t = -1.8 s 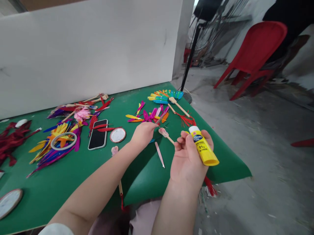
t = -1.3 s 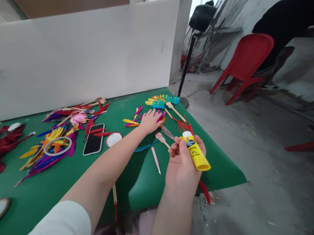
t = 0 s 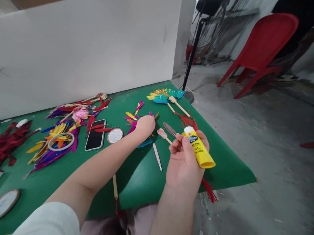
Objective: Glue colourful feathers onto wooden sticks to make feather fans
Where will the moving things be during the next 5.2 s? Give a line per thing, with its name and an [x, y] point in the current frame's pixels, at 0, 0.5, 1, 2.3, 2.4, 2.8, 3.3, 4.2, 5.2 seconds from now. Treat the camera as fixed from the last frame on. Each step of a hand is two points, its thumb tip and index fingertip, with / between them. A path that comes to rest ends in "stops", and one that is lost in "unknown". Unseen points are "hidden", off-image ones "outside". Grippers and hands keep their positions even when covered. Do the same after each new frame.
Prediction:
yellow glue stick: [199, 148] [199, 148] [198, 147] [182, 142] [183, 142] [182, 142] [183, 142] [190, 144] [191, 145]
magenta feather: hidden hidden [134, 128] [129, 138] [125, 140] [129, 144] stops
blue feather: [145, 144] [145, 144] [145, 144] [145, 144] [145, 144] [145, 144] [147, 148] [164, 126] [164, 126]
left hand: [156, 122]/[152, 122] [143, 115]/[141, 111] [135, 135]/[133, 129] [128, 133]/[133, 133] [124, 134]/[130, 135] [137, 142]/[134, 141] [142, 148]/[135, 148] [154, 122]/[153, 119] [156, 128]/[158, 117]
right hand: [185, 136]/[197, 131] [184, 136]/[197, 132] [183, 135]/[196, 132] [165, 132]/[179, 128] [166, 132]/[179, 128] [166, 132]/[178, 127] [168, 132]/[180, 128] [176, 134]/[188, 130] [177, 134]/[189, 130]

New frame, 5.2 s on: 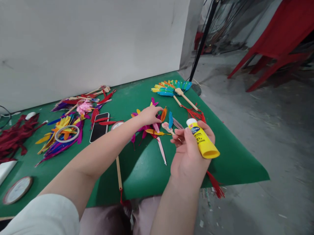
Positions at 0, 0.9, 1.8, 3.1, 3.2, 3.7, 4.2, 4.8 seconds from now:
yellow glue stick: [202, 139] [203, 139] [195, 137] [200, 137] [200, 137] [201, 137] [196, 136] [195, 136]
broad magenta feather: hidden hidden hidden hidden hidden [139, 119] [141, 118] [146, 123]
light pink feather: [156, 127] [156, 127] [156, 127] [154, 116] [154, 114] [158, 118] stops
left hand: [161, 122]/[164, 110] [152, 116]/[152, 112] [137, 128]/[144, 118] [157, 113]/[155, 107] [158, 111]/[156, 106] [128, 119]/[136, 113] [141, 123]/[145, 122] [131, 138]/[144, 137]
right hand: [186, 127]/[199, 123] [188, 128]/[201, 123] [180, 126]/[193, 122] [184, 126]/[197, 122] [184, 126]/[197, 122] [185, 126]/[197, 122] [182, 125]/[193, 122] [181, 125]/[194, 121]

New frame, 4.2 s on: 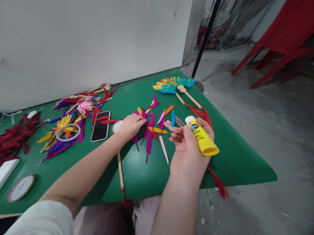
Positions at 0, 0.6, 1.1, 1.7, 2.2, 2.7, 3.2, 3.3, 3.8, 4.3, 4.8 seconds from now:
yellow glue stick: [201, 136] [200, 136] [179, 132] [184, 134] [169, 131] [168, 129] [158, 133] [157, 133] [160, 131] [160, 131] [168, 130]
broad magenta feather: [143, 117] [148, 122] [144, 146] [143, 129] [137, 122] [142, 128] [141, 121] [140, 121] [143, 120] [144, 119] [154, 114]
left hand: [143, 122]/[146, 121] [132, 138]/[146, 137] [125, 152]/[144, 153] [148, 143]/[143, 122] [143, 116]/[143, 118] [148, 127]/[148, 128] [149, 120]/[151, 115] [148, 119]/[151, 114] [135, 136]/[134, 125] [133, 130]/[137, 127] [136, 145]/[136, 136]
right hand: [186, 125]/[197, 121] [185, 125]/[198, 120] [163, 121]/[172, 117] [166, 122]/[181, 118] [150, 128]/[160, 118] [159, 124]/[168, 120] [142, 133]/[150, 123] [142, 134]/[149, 123] [144, 132]/[153, 121] [145, 131]/[154, 121] [151, 126]/[165, 118]

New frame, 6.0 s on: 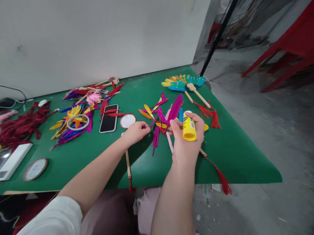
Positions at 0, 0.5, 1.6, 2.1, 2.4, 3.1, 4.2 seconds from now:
yellow glue stick: [189, 127] [193, 127] [178, 126] [178, 126] [174, 127] [154, 136] hidden
broad magenta feather: [175, 108] [179, 110] [162, 110] [162, 110] [159, 115] [146, 131] [145, 132]
magenta feather: hidden [141, 129] [151, 112] [152, 112] [143, 113] [41, 143] [63, 152]
left hand: [149, 129]/[147, 133] [146, 130]/[138, 128] [154, 110]/[151, 101] [156, 112]/[153, 102] [148, 112]/[144, 103] [56, 134]/[61, 135] [79, 136]/[83, 127]
right hand: [171, 121]/[185, 115] [175, 120]/[191, 116] [161, 123]/[173, 114] [160, 123]/[172, 113] [158, 125]/[168, 114] [149, 138]/[148, 128] unknown

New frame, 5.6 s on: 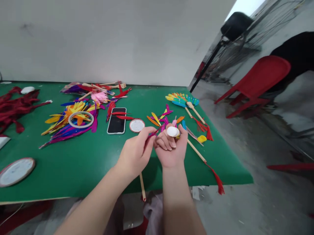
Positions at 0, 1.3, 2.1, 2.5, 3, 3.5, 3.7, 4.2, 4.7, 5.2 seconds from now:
yellow glue stick: [174, 133] [177, 138] [182, 144] [180, 144] [188, 144] [183, 145] [182, 145] [181, 144] stops
magenta feather: [152, 134] [168, 146] [179, 158] [166, 153] [160, 150] [160, 151] [160, 150] [159, 150] [158, 149] [157, 147]
left hand: [154, 139]/[158, 133] [161, 153]/[166, 147] [168, 156]/[175, 155] [166, 151]/[173, 152] [161, 148]/[170, 147] [162, 150]/[171, 149] [162, 149]/[171, 148] [163, 149]/[172, 148] [163, 148]/[171, 147] [162, 147]/[168, 144]
right hand: [180, 123]/[174, 129] [180, 128]/[177, 134] [184, 135]/[185, 140] [184, 135]/[183, 141] [195, 134]/[190, 138] [190, 133]/[186, 141] [188, 133]/[185, 141] [186, 133]/[183, 140] [184, 133]/[182, 140] [182, 134]/[182, 140]

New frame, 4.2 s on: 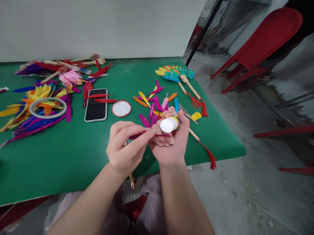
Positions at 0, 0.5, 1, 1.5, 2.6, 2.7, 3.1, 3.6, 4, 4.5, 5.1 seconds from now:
magenta feather: [140, 135] [139, 134] [138, 131] [150, 128] [151, 128] [151, 127] [155, 130] [151, 126] [154, 129] stops
left hand: [147, 133]/[156, 131] [146, 132]/[154, 129] [145, 130]/[151, 126] [145, 132]/[150, 125] [142, 133]/[149, 126] [143, 133]/[150, 126] [147, 134]/[153, 128] [144, 132]/[151, 127] [146, 134]/[153, 127] [146, 134]/[153, 129] [146, 135]/[152, 130]
right hand: [177, 109]/[172, 119] [174, 110]/[170, 119] [172, 111]/[170, 119] [176, 111]/[173, 118] [173, 111]/[169, 118] [173, 111]/[168, 117] [174, 111]/[168, 118] [173, 111]/[168, 118] [174, 109]/[168, 117] [172, 110]/[168, 118] [170, 111]/[166, 118]

